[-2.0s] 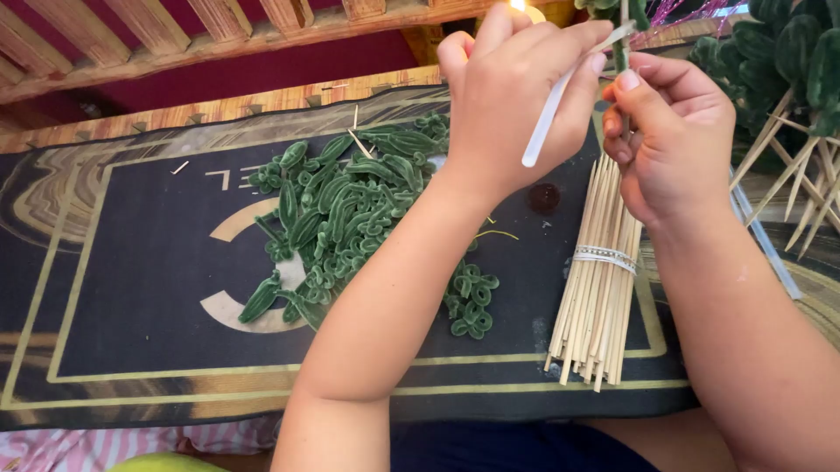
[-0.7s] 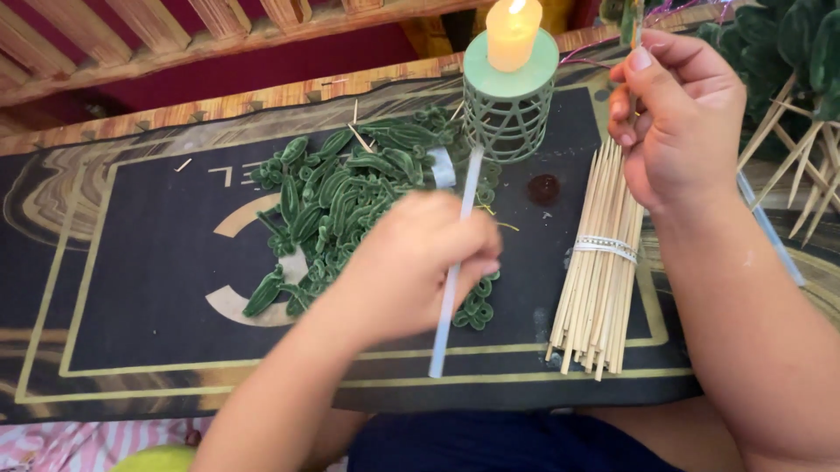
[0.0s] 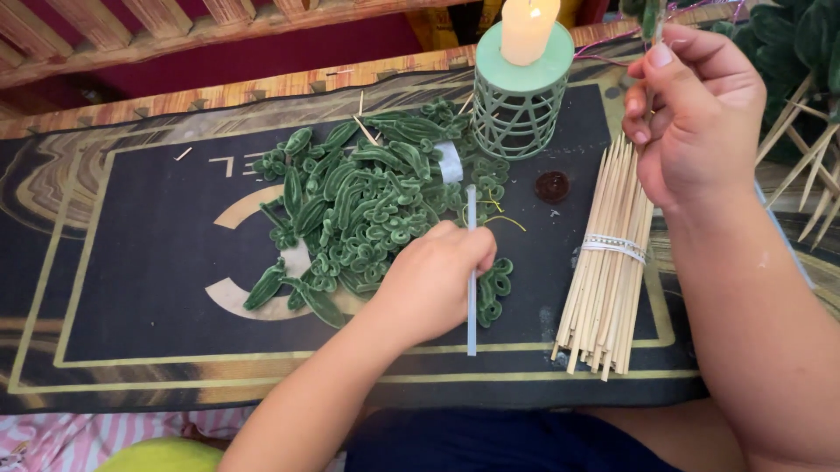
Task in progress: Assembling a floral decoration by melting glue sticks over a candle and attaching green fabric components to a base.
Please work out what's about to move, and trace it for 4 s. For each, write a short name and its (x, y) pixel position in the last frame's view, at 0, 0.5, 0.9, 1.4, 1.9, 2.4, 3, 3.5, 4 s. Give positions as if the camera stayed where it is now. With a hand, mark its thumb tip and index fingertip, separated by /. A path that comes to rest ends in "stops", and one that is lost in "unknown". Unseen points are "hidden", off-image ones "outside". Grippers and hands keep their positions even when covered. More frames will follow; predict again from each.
translucent hot glue stick: (472, 270) (461, 249) (441, 181) (365, 175) (387, 169) (413, 184) (477, 194) (479, 171) (477, 164)
wooden skewer with green fabric flowers: (652, 29) (610, 31) (519, 59) (547, 65) (548, 68) (547, 67) (506, 101) (499, 123) (510, 129)
green fabric flower sprig: (497, 275) (525, 244) (540, 119) (440, 113) (447, 126) (454, 155) (511, 175) (518, 161) (515, 142)
left hand: (455, 281)/(476, 271) (497, 245)/(479, 255) (502, 154)/(466, 179) (434, 142)/(388, 165) (446, 144)/(409, 162) (447, 161)/(440, 187) (477, 184)/(493, 211) (476, 146)/(491, 181) (471, 135)/(490, 169)
right hand: (654, 48)/(668, 42) (609, 72)/(616, 60) (548, 126)/(552, 113) (572, 119)/(583, 117) (563, 117)/(590, 123) (558, 115)/(578, 125) (542, 131)/(567, 135) (533, 145)/(555, 146) (537, 157)/(551, 125)

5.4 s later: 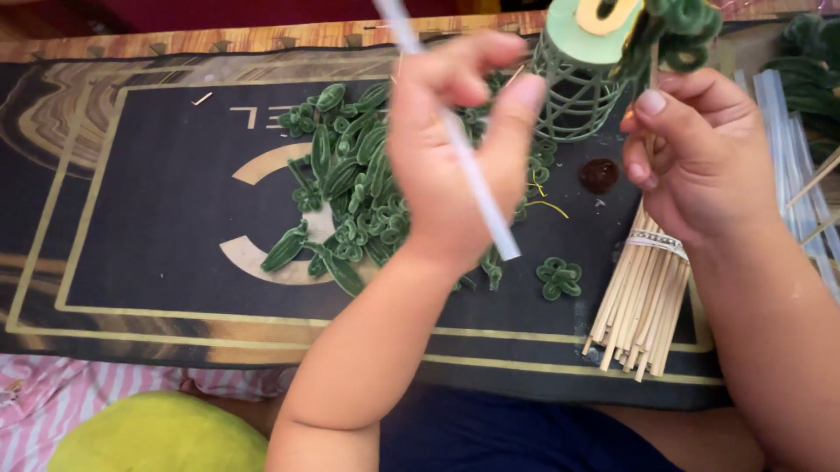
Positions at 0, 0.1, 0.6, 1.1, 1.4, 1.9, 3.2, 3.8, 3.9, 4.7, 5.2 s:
translucent hot glue stick: (450, 125) (492, 130) (529, 134) (540, 141) (545, 144) (557, 150) (545, 145) (556, 154) (555, 154) (542, 149) (515, 128)
wooden skewer with green fabric flowers: (660, 52) (649, 57) (619, 76) (613, 82) (612, 85) (617, 80) (638, 95) (643, 102) (639, 105) (643, 102) (714, 48)
left hand: (527, 82)/(479, 96) (574, 101)/(520, 107) (602, 123)/(550, 125) (602, 125)/(557, 132) (600, 125)/(561, 136) (600, 127)/(573, 144) (600, 139)/(553, 131) (584, 156)/(567, 135) (583, 156)/(567, 138) (612, 142)/(559, 144) (574, 113)/(535, 121)
right hand: (644, 97)/(664, 99) (635, 108)/(650, 101) (604, 128)/(627, 112) (612, 120)/(623, 107) (618, 124)/(632, 115) (624, 122)/(629, 105) (636, 140)/(616, 135) (636, 135)/(630, 127) (633, 140)/(627, 124) (629, 133)/(624, 131) (713, 54)/(729, 84)

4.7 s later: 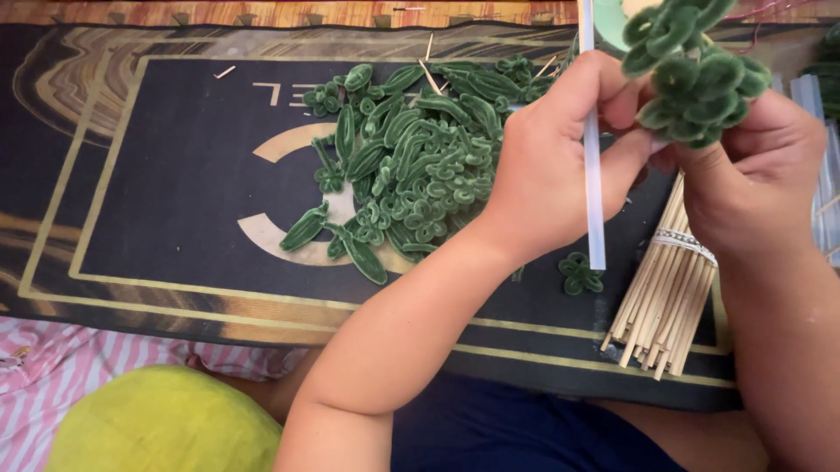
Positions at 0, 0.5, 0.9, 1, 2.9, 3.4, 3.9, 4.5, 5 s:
translucent hot glue stick: (591, 134) (560, 111) (514, 91) (507, 88) (447, 79) (478, 97) (493, 96) stops
wooden skewer with green fabric flowers: (696, 92) (764, 43) outside outside hidden hidden hidden hidden hidden
left hand: (665, 129)/(610, 129) (624, 99)/(584, 105) (568, 61)/(535, 78) (560, 57)/(525, 78) (503, 38)/(479, 46) (541, 56)/(519, 65) (542, 63)/(530, 74) stops
right hand: (674, 124)/(664, 124) (763, 49)/(777, 82) outside outside unknown

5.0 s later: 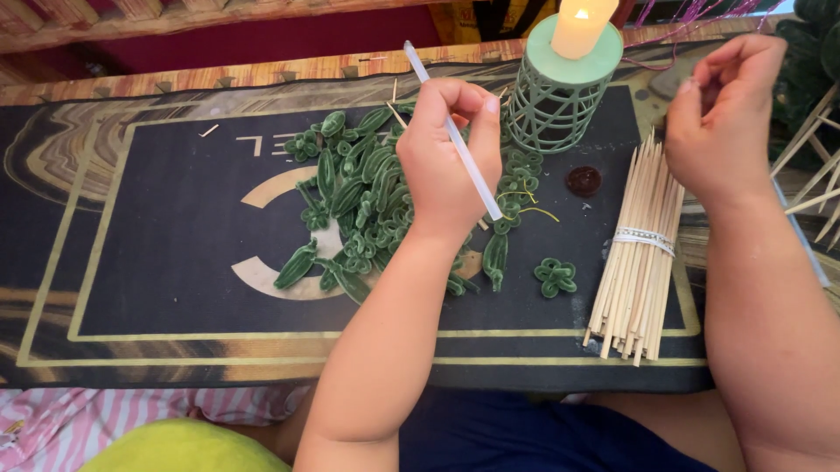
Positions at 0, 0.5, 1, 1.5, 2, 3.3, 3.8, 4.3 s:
translucent hot glue stick: (453, 131) (458, 131) (462, 133) (465, 135) (465, 134) (471, 138) (475, 139) (481, 141)
left hand: (488, 102)/(479, 114) (492, 104)/(486, 115) (497, 106)/(489, 117) (500, 110)/(491, 121) (501, 109)/(492, 121) (505, 115)/(496, 124) (512, 116)/(501, 127) (517, 122)/(505, 131)
right hand: (695, 83)/(714, 64) (679, 89)/(700, 79) (662, 95)/(682, 72) (661, 95)/(679, 79) (657, 92)/(686, 78) (639, 105)/(668, 87) (640, 107)/(667, 88) (629, 114)/(659, 91)

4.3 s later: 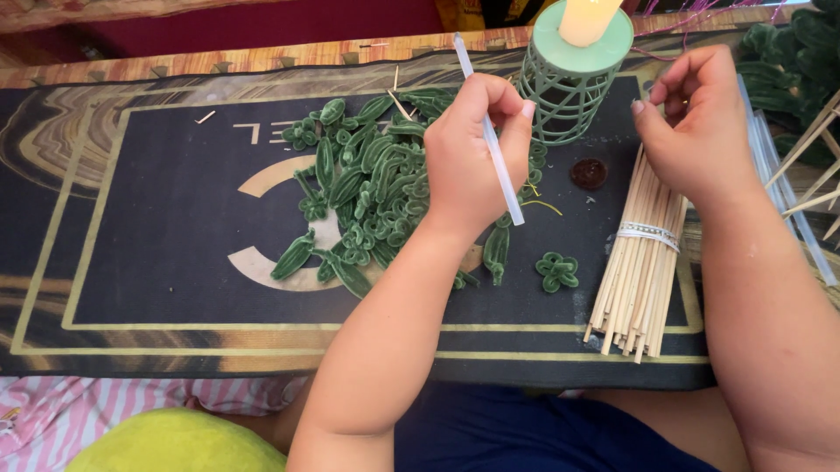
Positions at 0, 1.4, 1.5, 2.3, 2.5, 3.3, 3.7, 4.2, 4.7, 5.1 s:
translucent hot glue stick: (488, 130) (505, 135) (506, 135) (522, 142) (524, 144) (534, 148) (524, 139) (473, 129) (447, 127) (422, 122)
lit candle on green lattice holder: (572, 64) (572, 64) (572, 64) (572, 64) (572, 64) (572, 64) (572, 64) (572, 64) (558, 52) (565, 55)
left hand: (525, 110)/(513, 119) (536, 121)/(526, 129) (537, 122)/(527, 130) (544, 135)/(543, 137) (546, 138)/(545, 137) (555, 146)/(551, 144) (546, 132)/(548, 129) (506, 105)/(505, 110) (481, 93)/(474, 98) (459, 80)/(450, 90)
right hand: (640, 104)/(672, 80) (607, 128)/(619, 107) (607, 129)/(618, 108) (611, 123)/(616, 107) (606, 126)/(614, 104) (589, 132)/(600, 122) (578, 140)/(594, 125) (619, 87)/(660, 59) (583, 61)/outside (589, 68)/(608, 2)

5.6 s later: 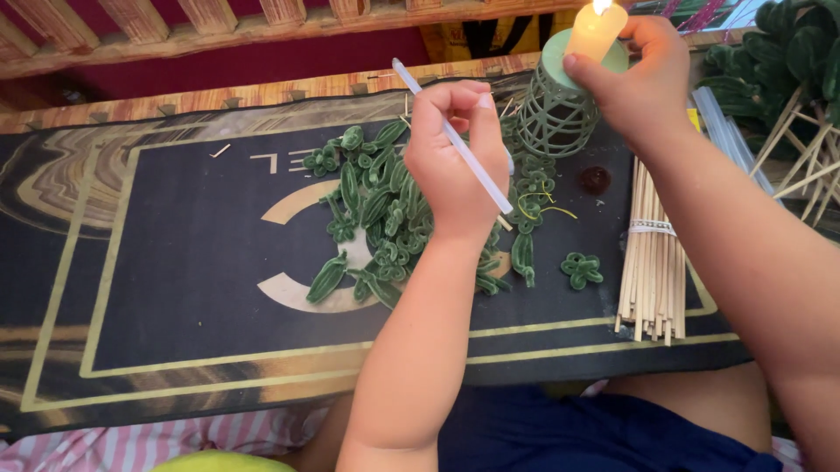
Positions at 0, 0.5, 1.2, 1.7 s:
lit candle on green lattice holder: (572, 79) (614, 66) (618, 76) (618, 77)
right hand: (572, 63)/(607, 38) (614, 44)/(648, 27) (617, 53)/(653, 37) (620, 52)/(652, 50)

